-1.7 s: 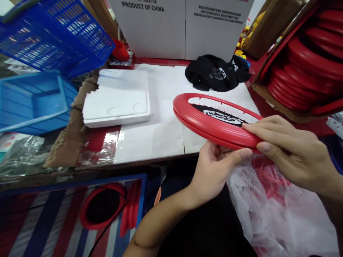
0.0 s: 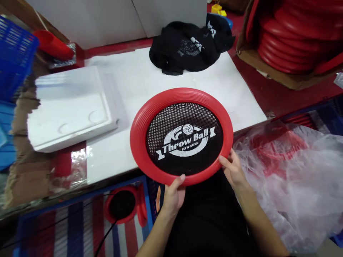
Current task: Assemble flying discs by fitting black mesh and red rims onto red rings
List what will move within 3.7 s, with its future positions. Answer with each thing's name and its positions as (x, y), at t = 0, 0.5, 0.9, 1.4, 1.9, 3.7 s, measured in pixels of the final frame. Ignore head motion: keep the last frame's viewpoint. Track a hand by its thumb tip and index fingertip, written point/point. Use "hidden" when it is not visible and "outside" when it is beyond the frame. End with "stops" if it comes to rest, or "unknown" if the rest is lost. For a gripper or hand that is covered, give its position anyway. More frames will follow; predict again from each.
red flying disc with black Throw Ball mesh: (182, 137) (184, 136) (183, 132) (190, 133) (207, 133) (162, 60)
left hand: (184, 173)/(179, 166) (178, 172)/(171, 163) (180, 165)/(171, 157) (180, 173)/(166, 158) (189, 163)/(199, 150) unknown
right hand: (221, 155)/(221, 146) (223, 149)/(223, 142) (218, 153)/(219, 143) (230, 141)/(228, 140) unknown

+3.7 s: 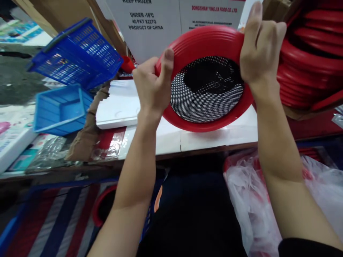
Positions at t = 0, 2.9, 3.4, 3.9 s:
red flying disc with black Throw Ball mesh: (205, 82) (208, 102) (200, 84) (205, 80)
left hand: (170, 43)/(163, 75) (139, 112)/(154, 105) (136, 113)/(143, 92) (141, 90)/(164, 97)
right hand: (247, 13)/(245, 2) (257, 119)/(242, 111) unknown

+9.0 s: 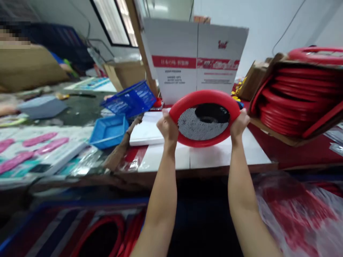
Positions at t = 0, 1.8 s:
red flying disc with black Throw Ball mesh: (204, 119) (217, 194)
left hand: (162, 102)/(172, 119) (179, 131)/(191, 143)
right hand: (248, 104)/(237, 113) (221, 137)/(212, 146)

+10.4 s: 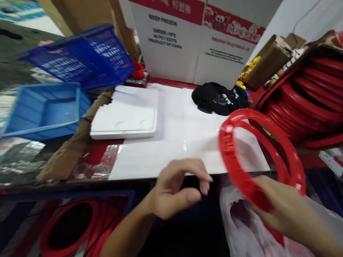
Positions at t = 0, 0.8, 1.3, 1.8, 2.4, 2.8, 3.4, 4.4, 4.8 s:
red plastic ring: (262, 161) (220, 151) (203, 105) (161, 87) (165, 92) stops
red plastic ring: (257, 178) (219, 156) (202, 117) (204, 160) (200, 153) (199, 151) (201, 149) (201, 149) (204, 151)
black Throw Ball mesh: hidden hidden hidden hidden (229, 102) (253, 102) (207, 143) (202, 151) (203, 149)
left hand: (207, 195)/(219, 182) (206, 184)/(198, 149) (182, 119)/(177, 112) (157, 90)/(141, 77) (188, 144)/(187, 134) (204, 124)/(205, 111) (203, 132)/(202, 128) (187, 160)/(203, 146) (201, 157)/(204, 135)
right hand: (243, 195)/(243, 183) (223, 187)/(223, 175) (208, 141)/(207, 135) (207, 194)/(207, 179) (227, 105)/(226, 109) (250, 95)/(241, 101) (219, 131)/(218, 132) (204, 138)/(203, 136) (212, 128)/(213, 121)

